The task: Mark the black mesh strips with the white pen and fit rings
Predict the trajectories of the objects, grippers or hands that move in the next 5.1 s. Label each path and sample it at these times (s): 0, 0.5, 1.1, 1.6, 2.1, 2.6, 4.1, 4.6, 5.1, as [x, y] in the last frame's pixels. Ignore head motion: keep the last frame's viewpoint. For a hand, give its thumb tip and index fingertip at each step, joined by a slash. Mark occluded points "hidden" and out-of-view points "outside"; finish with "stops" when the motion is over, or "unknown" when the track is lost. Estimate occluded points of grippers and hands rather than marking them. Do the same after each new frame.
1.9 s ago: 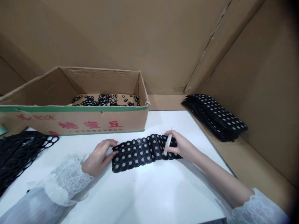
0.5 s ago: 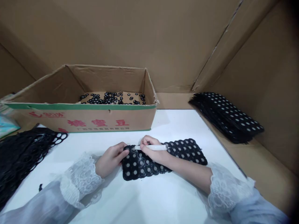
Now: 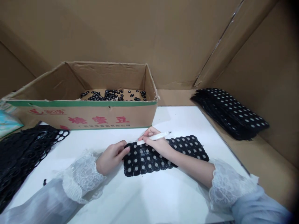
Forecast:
white pen: [153, 138] [149, 133] [152, 138] [154, 137] [153, 136] [150, 138] [145, 159] [146, 161] [146, 162]
right hand: [144, 137]/[147, 136] [145, 136]/[142, 135] [148, 137]/[150, 149] [149, 133]/[152, 148] [152, 132]/[153, 145] [150, 130]/[149, 138] [132, 149]/[139, 154] [133, 153]/[142, 156] [131, 153]/[139, 156]

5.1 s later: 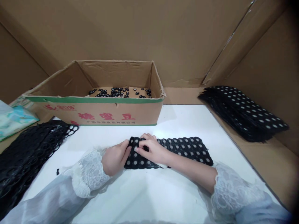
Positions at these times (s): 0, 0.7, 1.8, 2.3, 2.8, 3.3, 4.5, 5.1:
white pen: [150, 159] [147, 157] [144, 155] [143, 156] [144, 154] [146, 155] [145, 149] [145, 155]
left hand: [130, 147]/[127, 152] [132, 150]/[129, 154] [130, 146]/[127, 150] [126, 142]/[123, 148] [128, 147]/[122, 152] [125, 145]/[118, 154] [126, 143]/[124, 147] [124, 150]/[117, 156]

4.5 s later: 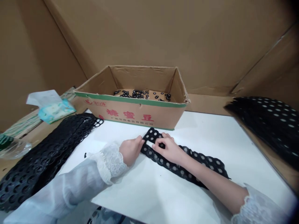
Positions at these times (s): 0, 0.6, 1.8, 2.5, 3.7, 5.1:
black mesh strip with pale dots: [181, 159] [181, 159] [181, 160] [179, 160] [172, 159] [171, 158]
white pen: [161, 152] [161, 158] [164, 160] [163, 163] [160, 156] [153, 143]
left hand: [143, 142]/[140, 147] [141, 149]/[133, 153] [145, 146]/[139, 155] [143, 149]/[139, 155] [139, 140]/[137, 143] [139, 146]/[137, 143]
right hand: [152, 146]/[157, 152] [152, 150]/[160, 156] [156, 156]/[163, 158] [153, 156]/[158, 161] [152, 149]/[161, 154] [154, 141]/[154, 143]

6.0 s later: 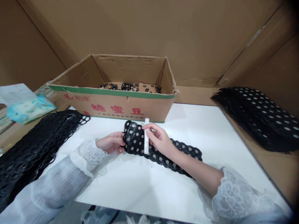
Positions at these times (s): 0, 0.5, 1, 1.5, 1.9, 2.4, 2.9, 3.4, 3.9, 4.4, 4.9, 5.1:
black mesh strip with pale dots: [162, 151] [161, 152] [161, 155] [164, 158] [165, 157] [164, 157] [164, 158] [162, 157] [164, 157] [160, 159] [162, 158] [163, 159]
white pen: [147, 136] [156, 132] [154, 139] [152, 137] [156, 137] [157, 140] [156, 142] [157, 138] [147, 151] [154, 144] [152, 147] [147, 158]
left hand: [125, 146]/[127, 144] [127, 147]/[129, 144] [131, 144]/[129, 147] [132, 144]/[131, 146] [128, 146]/[130, 146] [127, 145]/[132, 145] [133, 142]/[130, 146] [133, 140]/[131, 144] [133, 146]/[131, 149] [134, 140]/[129, 143] [131, 147]/[130, 146] [128, 154]/[133, 150]
right hand: [149, 131]/[144, 127] [148, 131]/[148, 130] [151, 137]/[149, 135] [145, 134]/[142, 130] [148, 135]/[150, 137] [150, 141]/[151, 139] [149, 142]/[149, 140] [150, 139]/[150, 137] [142, 147]/[141, 146] [148, 145]/[149, 141] [146, 148]/[146, 144] [141, 153]/[140, 153]

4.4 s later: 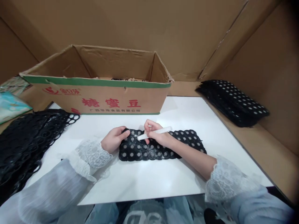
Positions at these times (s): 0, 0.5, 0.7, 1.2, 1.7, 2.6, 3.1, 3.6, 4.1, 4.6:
white pen: [155, 133] [153, 136] [150, 146] [154, 136] [155, 135] [152, 137] [157, 130] [154, 132] [150, 134] [158, 131]
left hand: [134, 131]/[129, 136] [132, 139]/[130, 139] [129, 146]/[134, 142] [133, 144]/[131, 135] [131, 144]/[136, 133] [132, 137]/[131, 135] [131, 135]/[130, 130] [130, 133]/[126, 135] [128, 135]/[127, 135] [129, 133]/[127, 133]
right hand: [148, 134]/[149, 130] [147, 137]/[147, 134] [143, 143]/[142, 142] [146, 139]/[148, 135] [146, 137]/[148, 134] [143, 136]/[145, 134] [149, 127]/[153, 125] [145, 131]/[148, 129] [143, 130]/[147, 129] [151, 131]/[154, 127]

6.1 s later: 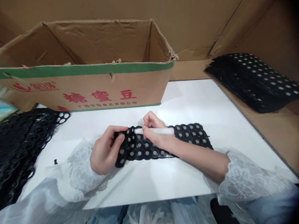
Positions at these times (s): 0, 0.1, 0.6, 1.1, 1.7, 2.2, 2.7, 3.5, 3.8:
black mesh strip with pale dots: [163, 142] [164, 143] [159, 142] [159, 142] [160, 142] [157, 141] [159, 143] [169, 142] [167, 143]
white pen: [154, 131] [151, 139] [156, 135] [156, 136] [148, 140] [151, 133] [149, 136] [162, 132] [166, 134]
left hand: [124, 138]/[125, 130] [125, 142]/[128, 134] [123, 129]/[123, 127] [126, 135]/[124, 138] [127, 143]/[128, 137] [124, 133]/[124, 133] [123, 134]/[123, 137] [134, 137]/[135, 134] [139, 148]/[138, 138]
right hand: [145, 129]/[147, 127] [143, 132]/[144, 131] [147, 136]/[148, 132] [146, 134]/[149, 131] [139, 133]/[142, 134] [142, 134]/[145, 129] [142, 133]/[145, 133] [155, 134]/[151, 131] [152, 131]/[156, 133]

